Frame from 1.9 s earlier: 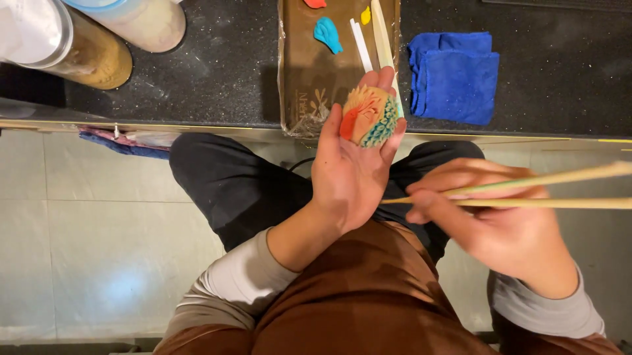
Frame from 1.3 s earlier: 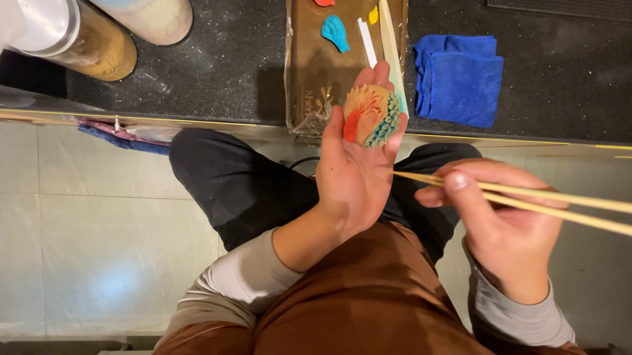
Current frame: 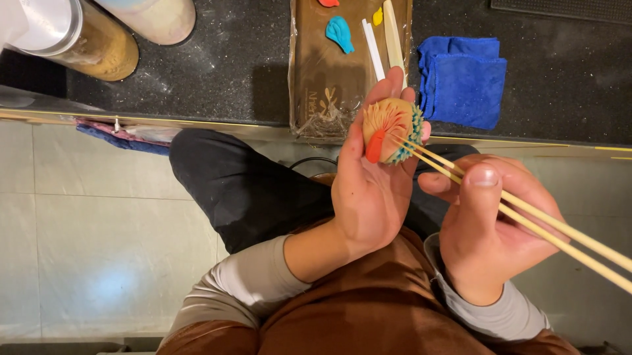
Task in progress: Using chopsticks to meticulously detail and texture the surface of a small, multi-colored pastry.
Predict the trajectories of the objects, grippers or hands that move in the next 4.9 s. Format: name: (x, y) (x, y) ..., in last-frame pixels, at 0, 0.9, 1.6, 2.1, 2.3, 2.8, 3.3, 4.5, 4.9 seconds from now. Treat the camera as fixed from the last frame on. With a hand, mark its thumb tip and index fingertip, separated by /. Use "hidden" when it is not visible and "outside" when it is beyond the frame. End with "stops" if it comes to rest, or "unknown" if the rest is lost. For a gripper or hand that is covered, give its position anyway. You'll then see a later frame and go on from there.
round multi-colored pastry: (392, 131) (392, 134) (394, 131) (396, 129) (398, 130) (400, 133) (401, 135) (399, 136) (407, 140)
pair of wooden chopsticks: (512, 206) (509, 208) (511, 219) (514, 221) (515, 223) (516, 225) (517, 232) (521, 226) (531, 230)
left hand: (358, 124)/(388, 84) (354, 141)/(387, 85) (411, 161)/(387, 87) (409, 156)/(390, 90) (410, 167)/(392, 92) (410, 173)/(394, 97) (412, 174)/(395, 101) (415, 174)/(391, 100) (421, 175)/(407, 102)
right hand: (484, 166)/(464, 175) (479, 166)/(458, 171) (478, 172)/(448, 187) (482, 173)/(451, 194) (485, 175)/(462, 191) (490, 179)/(459, 195) (490, 181)/(454, 190) (503, 184)/(474, 195) (532, 211)/(521, 201)

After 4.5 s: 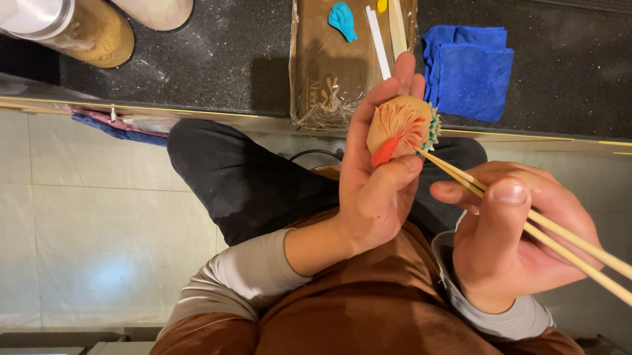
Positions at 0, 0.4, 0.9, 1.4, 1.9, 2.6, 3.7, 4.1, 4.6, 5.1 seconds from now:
round multi-colored pastry: (403, 127) (411, 131) (415, 133) (414, 133) (415, 133) (413, 134) (448, 174) stops
pair of wooden chopsticks: (528, 220) (539, 224) (529, 218) (525, 218) (537, 223) (548, 114) (571, 208) (565, 211) stops
left hand: (419, 166)/(396, 89) (426, 167)/(412, 92) (427, 168)/(416, 94) (427, 168)/(415, 94) (426, 169)/(415, 95) (417, 161)/(419, 100) (437, 168)/(470, 140) (434, 166)/(467, 140) stops
right hand: (511, 177)/(480, 188) (541, 205)/(528, 195) (512, 184)/(498, 176) (504, 184)/(492, 177) (546, 206)/(536, 190) (526, 93)/(522, 99) (589, 213)/(562, 194) (566, 207)/(545, 192) (560, 207)/(542, 192) (556, 203)/(539, 192)

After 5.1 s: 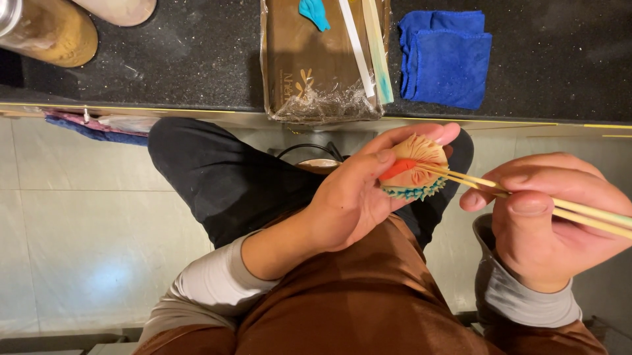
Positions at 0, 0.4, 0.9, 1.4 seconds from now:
round multi-colored pastry: (414, 168) (414, 167) (413, 166) (402, 155)
pair of wooden chopsticks: (528, 199) (530, 199) (554, 203) (517, 94)
left hand: (398, 156)/(436, 132) (399, 160)/(436, 133) (399, 159)/(433, 130) (388, 144)/(426, 121)
right hand: (522, 191)/(509, 180) (525, 190)/(513, 181) (583, 207)/(560, 197) (497, 75)/(490, 79)

